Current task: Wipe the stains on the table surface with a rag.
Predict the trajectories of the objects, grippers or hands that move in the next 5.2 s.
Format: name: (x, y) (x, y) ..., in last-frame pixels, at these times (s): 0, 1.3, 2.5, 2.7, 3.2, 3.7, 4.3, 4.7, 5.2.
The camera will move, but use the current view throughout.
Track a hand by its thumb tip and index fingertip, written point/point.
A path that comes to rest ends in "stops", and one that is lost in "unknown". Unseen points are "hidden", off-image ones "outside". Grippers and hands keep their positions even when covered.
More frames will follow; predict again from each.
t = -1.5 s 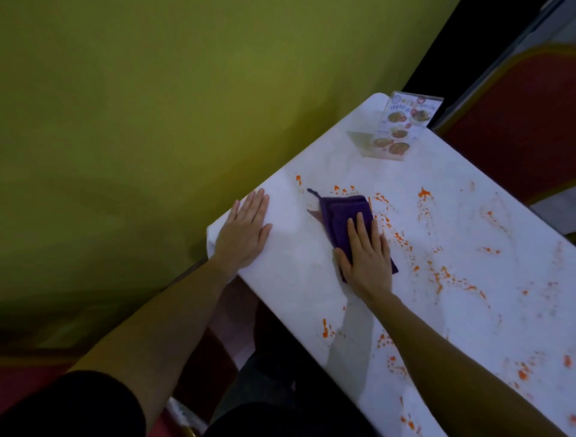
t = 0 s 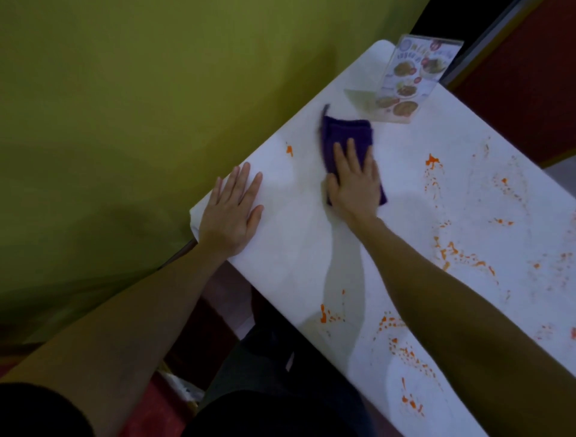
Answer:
purple rag: (351, 158) (345, 158) (360, 291) (398, 272) (386, 336) (375, 300) (438, 296) (444, 350) (414, 312)
left hand: (257, 205)/(255, 175) (257, 204)/(254, 173) (265, 226)/(268, 194) (265, 226)/(267, 194) (321, 242)/(328, 211) (333, 250)/(340, 218) (330, 249)/(339, 218) (331, 251)/(340, 219) (336, 240)/(344, 211)
right hand: (331, 176)/(340, 148) (327, 176)/(335, 148) (341, 315)/(354, 282) (376, 285)/(393, 259) (365, 361)/(378, 329) (354, 320)/(370, 290) (409, 304)/(430, 281) (418, 367)/(437, 338) (389, 330)/(407, 301)

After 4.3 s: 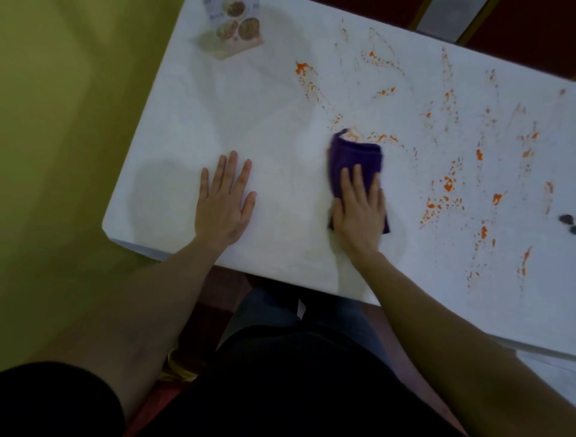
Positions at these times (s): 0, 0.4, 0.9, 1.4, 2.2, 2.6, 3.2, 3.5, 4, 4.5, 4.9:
purple rag: (357, 182) (381, 223) (344, 206) (388, 128) (383, 121) (330, 174) (301, 167) (377, 127) (313, 175) (399, 164) (284, 138)
left hand: (250, 192)/(243, 160) (251, 193)/(245, 161) (250, 181)/(245, 152) (244, 156)/(236, 126) (244, 155)/(236, 124) (244, 156)/(236, 125) (244, 155)/(235, 124) (244, 156)/(236, 125) (244, 156)/(235, 124) (237, 147)/(233, 118) (224, 128)/(217, 100)
right hand: (338, 202)/(347, 174) (367, 248)/(373, 217) (331, 232)/(335, 201) (367, 141)/(383, 118) (357, 138)/(376, 112) (321, 201)/(323, 171) (294, 193)/(291, 165) (363, 148)/(371, 121) (303, 199)/(302, 172) (381, 182)/(393, 157) (280, 163)/(274, 136)

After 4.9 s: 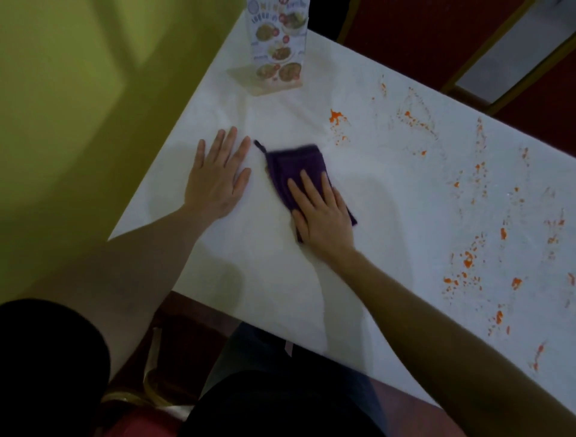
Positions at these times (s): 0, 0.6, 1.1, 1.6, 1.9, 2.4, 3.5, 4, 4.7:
purple rag: (305, 187) (404, 184) (344, 132) (335, 206) (327, 210) (393, 155) (383, 174) (364, 91) (365, 143)
left hand: (246, 168)/(243, 138) (245, 168)/(243, 138) (244, 168)/(243, 139) (245, 169)/(242, 139) (245, 169)/(242, 139) (244, 169)/(242, 139) (254, 167)/(252, 138) (295, 149)/(292, 122) (296, 150)/(293, 121)
right hand: (297, 212)/(295, 184) (382, 201)/(400, 175) (330, 150)/(342, 127) (321, 233)/(332, 200) (310, 216)/(315, 184) (384, 154)/(397, 130) (365, 185)/(381, 161) (354, 95)/(359, 70) (352, 153)/(357, 122)

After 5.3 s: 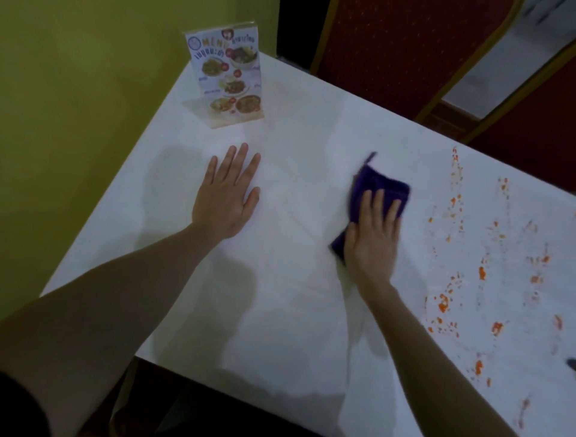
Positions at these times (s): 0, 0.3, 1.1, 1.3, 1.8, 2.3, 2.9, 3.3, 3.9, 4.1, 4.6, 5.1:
purple rag: (373, 214) (332, 165) (326, 213) (384, 245) (322, 302) (437, 408) (506, 417) (420, 392) outside (430, 412) outside (485, 359)
left hand: (255, 187)/(253, 155) (256, 187)/(254, 155) (254, 188)/(254, 156) (252, 189)/(256, 158) (269, 250)/(274, 216) (350, 324)/(355, 288) (351, 326)/(355, 288) (359, 343)/(362, 303) (368, 364)/(371, 324) (371, 366)/(373, 325) (370, 366)/(371, 325) (376, 355)/(376, 310)
right hand: (354, 225)/(371, 195) (321, 174)/(328, 142) (317, 224)/(324, 192) (371, 252)/(387, 222) (310, 317)/(321, 282) (413, 419)/(436, 385) (487, 423)/(508, 394) (402, 407)/(416, 369) outside (414, 430)/(421, 388) outside/(518, 419) (471, 370)/(484, 336)

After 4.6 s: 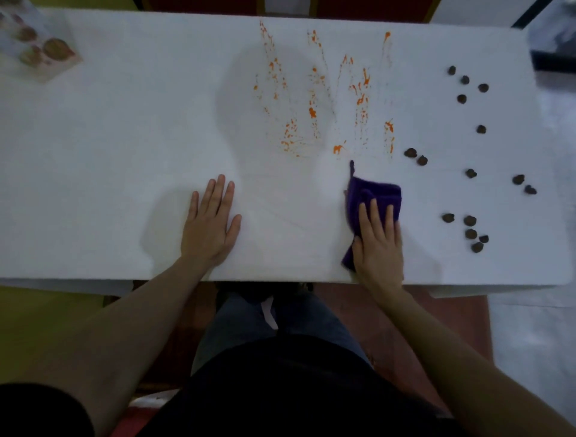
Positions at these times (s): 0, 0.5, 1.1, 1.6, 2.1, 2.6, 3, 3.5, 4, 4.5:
purple rag: (373, 222) (328, 174) (250, 186) (366, 162) (276, 132) (357, 160) (277, 127) (341, 160) (309, 102) (318, 150)
left hand: (236, 216)/(227, 185) (235, 204)/(225, 171) (203, 152)/(191, 123) (204, 153)/(192, 124) (209, 145)/(199, 118) stops
right hand: (360, 238)/(366, 207) (321, 187)/(321, 157) (245, 204)/(239, 175) (352, 174)/(366, 149) (270, 145)/(265, 118) (341, 176)/(352, 149) (273, 142)/(267, 114) (325, 178)/(335, 150) (304, 114)/(304, 87) (296, 168)/(319, 139)

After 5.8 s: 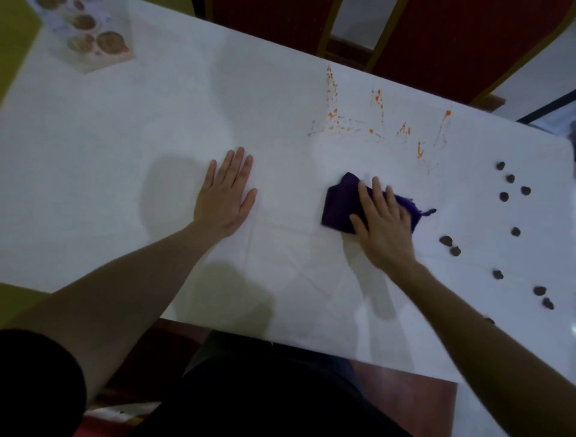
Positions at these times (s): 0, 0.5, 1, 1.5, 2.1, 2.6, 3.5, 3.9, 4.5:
purple rag: (367, 207) (326, 190) (416, 177) (336, 112) (341, 159) (401, 94) (402, 166) (335, 236) (473, 270)
small dark brown lump: (455, 250) (455, 250) (455, 250) (455, 250) (455, 250) (455, 250) (455, 250) (455, 250) (501, 271)
small dark brown lump: (471, 315) (471, 315) (471, 315) (471, 315) (471, 315) (471, 315) (471, 315) (471, 315) (492, 330)
left hand: (252, 189)/(246, 158) (253, 149)/(245, 121) (253, 152)/(244, 123) (253, 151)/(245, 121) (261, 131)/(251, 102) (259, 135)/(251, 106) (259, 137)/(253, 106) (293, 166)/(292, 135) (346, 233)/(346, 199)
right hand: (354, 213)/(363, 183) (318, 210)/(304, 188) (402, 184)/(414, 162) (324, 122)/(325, 97) (325, 173)/(323, 146) (389, 99)/(395, 74) (390, 169)/(400, 145) (317, 247)/(328, 216) (458, 268)/(472, 246)

